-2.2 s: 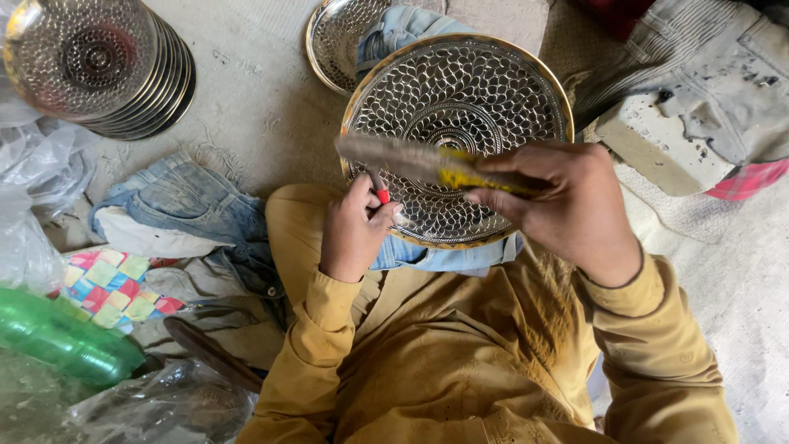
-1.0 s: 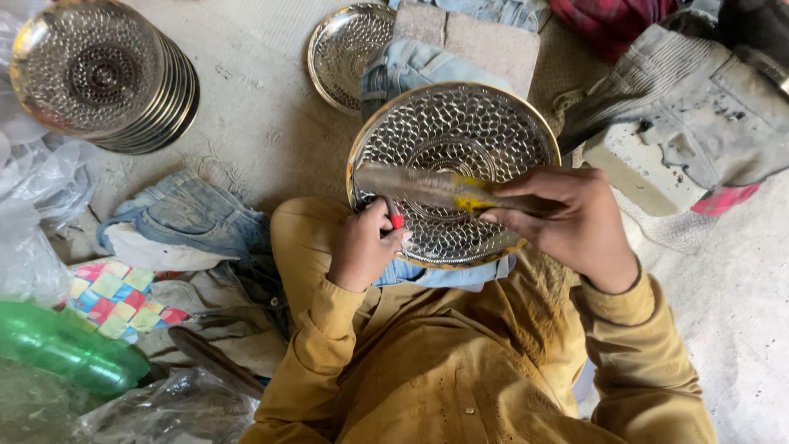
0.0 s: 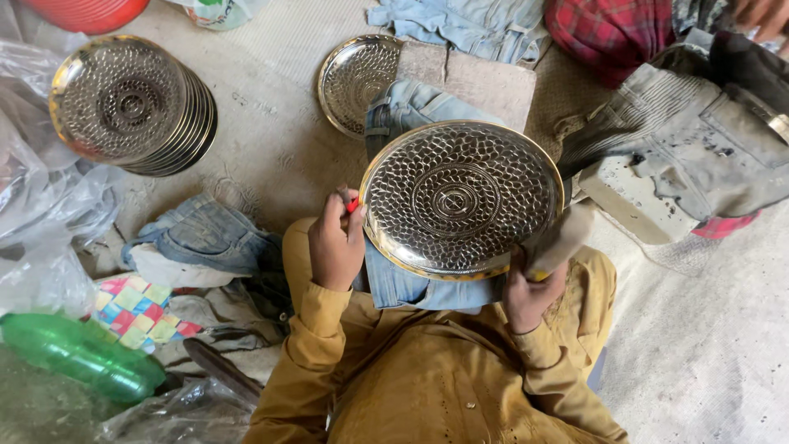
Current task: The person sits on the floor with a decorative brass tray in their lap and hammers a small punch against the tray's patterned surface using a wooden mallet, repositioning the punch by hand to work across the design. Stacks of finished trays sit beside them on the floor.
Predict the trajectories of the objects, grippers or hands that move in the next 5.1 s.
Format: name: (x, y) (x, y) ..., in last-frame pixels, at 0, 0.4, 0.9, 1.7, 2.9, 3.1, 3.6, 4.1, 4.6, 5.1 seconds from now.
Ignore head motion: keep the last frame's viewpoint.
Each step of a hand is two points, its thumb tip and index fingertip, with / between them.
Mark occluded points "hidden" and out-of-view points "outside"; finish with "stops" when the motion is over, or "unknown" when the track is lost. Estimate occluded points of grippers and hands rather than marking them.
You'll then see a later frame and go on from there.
wooden mallet stick with yellow handle: (555, 247) (498, 264) (513, 254) (471, 239) (395, 258) (394, 258) (377, 260) (397, 257) (383, 251) (414, 239)
small metal punch with red band: (351, 205) (343, 228) (348, 219) (356, 250) (355, 267) (356, 268) (359, 267) (361, 266) (361, 264) (367, 248)
left hand: (361, 207)/(353, 197) (350, 224)/(344, 219) (353, 218)/(352, 210) (367, 250)/(352, 245) (370, 254)/(352, 244) (373, 253)/(355, 245) (374, 252)/(358, 244) (375, 255)/(361, 245) (377, 251)/(363, 238) (385, 243)/(373, 233)
right hand: (512, 248)/(532, 244) (498, 277)/(512, 274) (495, 248)/(516, 244) (487, 295)/(509, 258) (432, 296)/(424, 265) (432, 295)/(419, 264) (426, 294)/(417, 265) (425, 290)/(425, 266) (429, 287)/(426, 264) (434, 273)/(436, 246)

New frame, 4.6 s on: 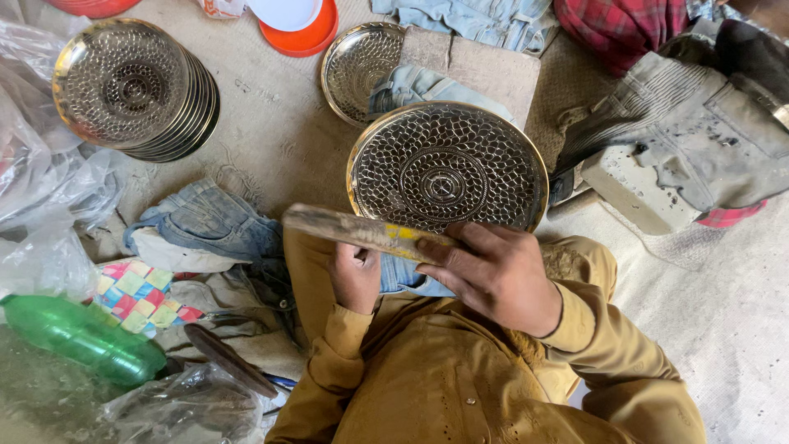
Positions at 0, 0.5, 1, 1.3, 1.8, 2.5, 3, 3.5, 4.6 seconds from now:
wooden mallet stick with yellow handle: (385, 237) (415, 225) (416, 195) (428, 209) (424, 189) (440, 206) (437, 189) (449, 212) (498, 252)
small metal punch with red band: (362, 254) (368, 237) (378, 220) (384, 220) (385, 219) (394, 219) (396, 217) (395, 219) (316, 220)
left hand: (378, 241)/(364, 227) (387, 233)/(375, 223) (396, 227)/(381, 223) (399, 228)/(385, 223) (402, 229)/(385, 222) (404, 229)/(394, 221) (406, 231)/(397, 225) (407, 230)/(396, 223) (333, 218)/(314, 207)
right hand: (429, 273)/(427, 250) (434, 260)/(437, 233) (449, 235)/(450, 212) (449, 233)/(450, 210) (455, 230)/(459, 205) (464, 229)/(470, 210) (467, 220)/(473, 199) (478, 240)/(486, 218) (468, 289)/(483, 265)

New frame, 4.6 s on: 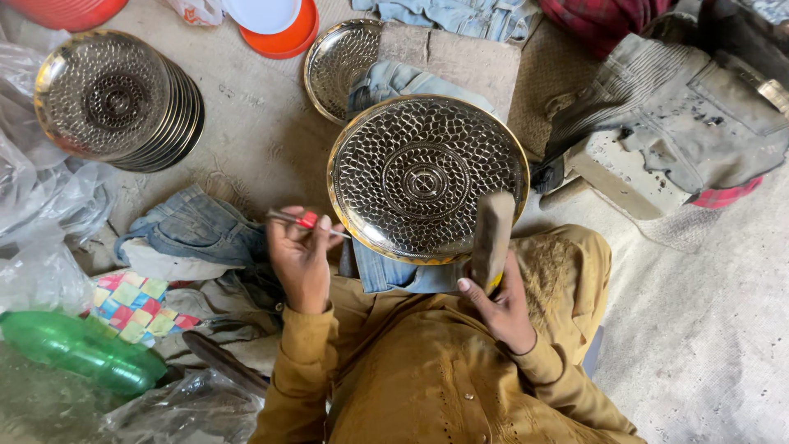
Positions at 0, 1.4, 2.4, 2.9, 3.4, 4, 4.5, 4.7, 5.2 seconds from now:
wooden mallet stick with yellow handle: (491, 244) (412, 239) (406, 231) (421, 213) (406, 191) (413, 176) (434, 182) (434, 181) (442, 186)
small metal punch with red band: (306, 222) hidden hidden (364, 235) (365, 225) (373, 220) (381, 217) (384, 216) (388, 215)
left hand: (323, 219)/(303, 209) (366, 253)/(352, 244) (372, 245)/(359, 237) (377, 235)/(364, 228) (380, 230)/(368, 229) (391, 226)/(376, 222) (392, 228)/(383, 223) (392, 228)/(385, 219) (402, 228)/(390, 221)
right hand: (462, 282)/(476, 258) (435, 251)/(387, 223) (431, 241)/(384, 210) (429, 223)/(389, 191) (435, 205)/(397, 175) (447, 195)/(406, 161) (456, 199)/(414, 164) (458, 200)/(415, 163) (464, 200)/(424, 154)

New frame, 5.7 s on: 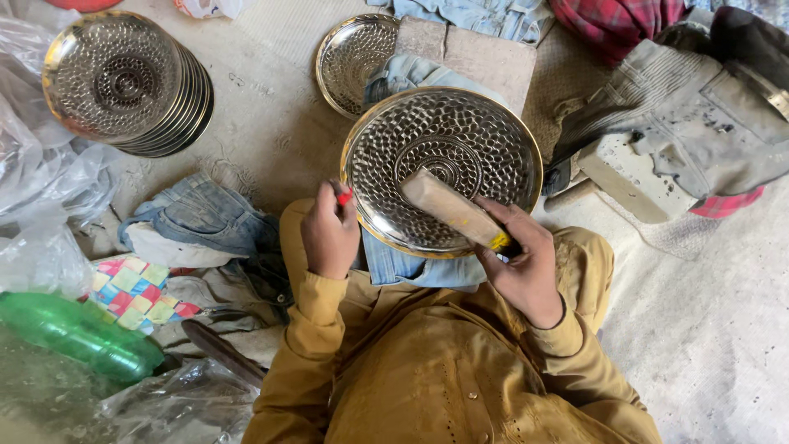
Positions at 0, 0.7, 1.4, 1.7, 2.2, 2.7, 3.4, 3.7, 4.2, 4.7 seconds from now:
wooden mallet stick with yellow handle: (461, 215) (449, 223) (421, 228) (438, 216) (419, 218) (422, 203) (440, 197) (432, 178) (452, 190) (452, 170)
small metal punch with red band: (343, 196) (348, 230) (357, 245) (360, 250) (360, 251) (366, 229) (371, 220) (375, 212) (385, 210) (390, 208)
left hand: (352, 194)/(342, 188) (367, 228)/(350, 229) (369, 240)/(358, 228) (370, 242)/(354, 224) (371, 235)/(361, 227) (378, 229)/(366, 224) (385, 221)/(370, 221) (391, 220)/(374, 210) (398, 219)/(384, 209) (401, 220)/(390, 210)
right hand: (477, 243)/(479, 200) (491, 249)/(482, 197) (440, 238)/(400, 207) (445, 229)/(404, 201) (437, 228)/(399, 192) (433, 218)/(403, 175) (447, 205)/(417, 164) (453, 191)/(427, 156) (469, 195)/(436, 158) (470, 185)/(450, 155)

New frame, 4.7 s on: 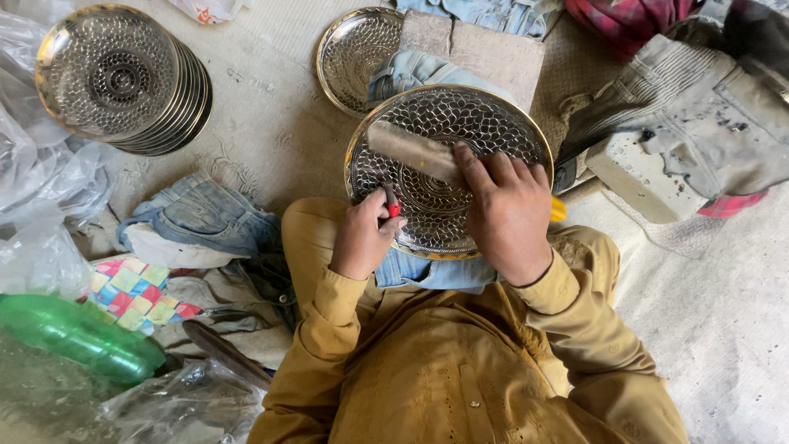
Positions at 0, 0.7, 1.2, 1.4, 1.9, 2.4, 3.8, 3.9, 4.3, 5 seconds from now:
wooden mallet stick with yellow handle: (456, 169) (477, 228) (478, 242) (467, 217) (424, 241) (438, 232) (442, 201) (424, 188) (429, 179) (453, 190)
small metal punch with red band: (392, 206) (348, 211) (335, 203) (346, 226) hidden hidden (371, 222) (370, 217) (375, 213) (383, 209)
left hand: (403, 218)/(392, 208) (363, 214)/(353, 209) (346, 197)/(336, 194) (362, 226)/(346, 222) (371, 243)/(365, 234) (373, 241)/(362, 230) (385, 222)/(368, 221) (384, 223)/(370, 218) (389, 219)/(374, 213) (399, 219)/(381, 210)
right hand: (474, 184)/(454, 154) (479, 250)/(484, 208) (456, 269)/(467, 253) (469, 259)/(477, 223) (461, 253)/(426, 218) (450, 246)/(408, 210) (452, 210)/(418, 169) (456, 211)/(422, 166) (467, 198)/(431, 159) (477, 198)/(439, 161)

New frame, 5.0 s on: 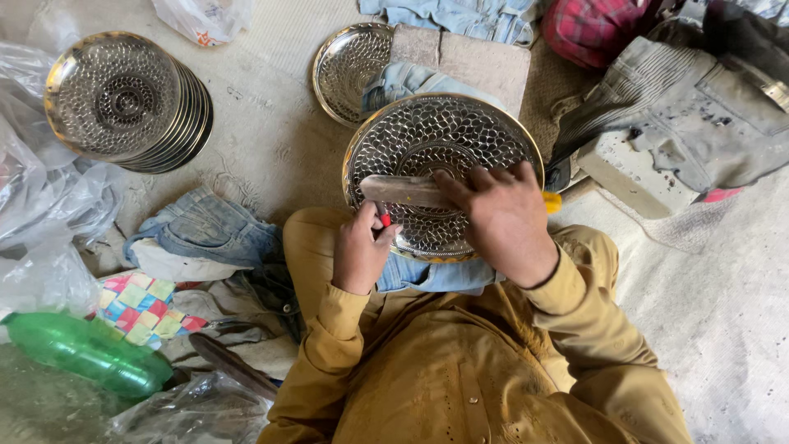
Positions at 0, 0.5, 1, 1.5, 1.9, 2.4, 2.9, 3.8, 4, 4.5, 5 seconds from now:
wooden mallet stick with yellow handle: (450, 195) (443, 170) (453, 204) (462, 291) (448, 233) (417, 244) (390, 255) (401, 240) (400, 231) (416, 216) (429, 207)
small metal punch with red band: (383, 217) (389, 215) (393, 220) (343, 205) (326, 226) (352, 242) hidden hidden (360, 244) (372, 226) (378, 219)
left hand: (399, 226)/(381, 218) (403, 226)/(386, 216) (403, 226)/(387, 225) (352, 199)/(344, 198) (344, 225)/(326, 218) (363, 243)/(348, 231) (371, 246)/(359, 241) (371, 242)/(361, 231) (377, 234)/(366, 227) (384, 229)/(371, 221) (395, 227)/(377, 225)
right hand: (474, 202)/(435, 167) (477, 201)/(442, 158) (481, 222)/(445, 180) (433, 287)/(435, 270) (458, 307)/(464, 256) (461, 292)/(464, 246) (440, 288)/(433, 256) (436, 278)/(437, 244) (439, 269)/(442, 239) (448, 254)/(454, 227) (456, 238)/(470, 215)

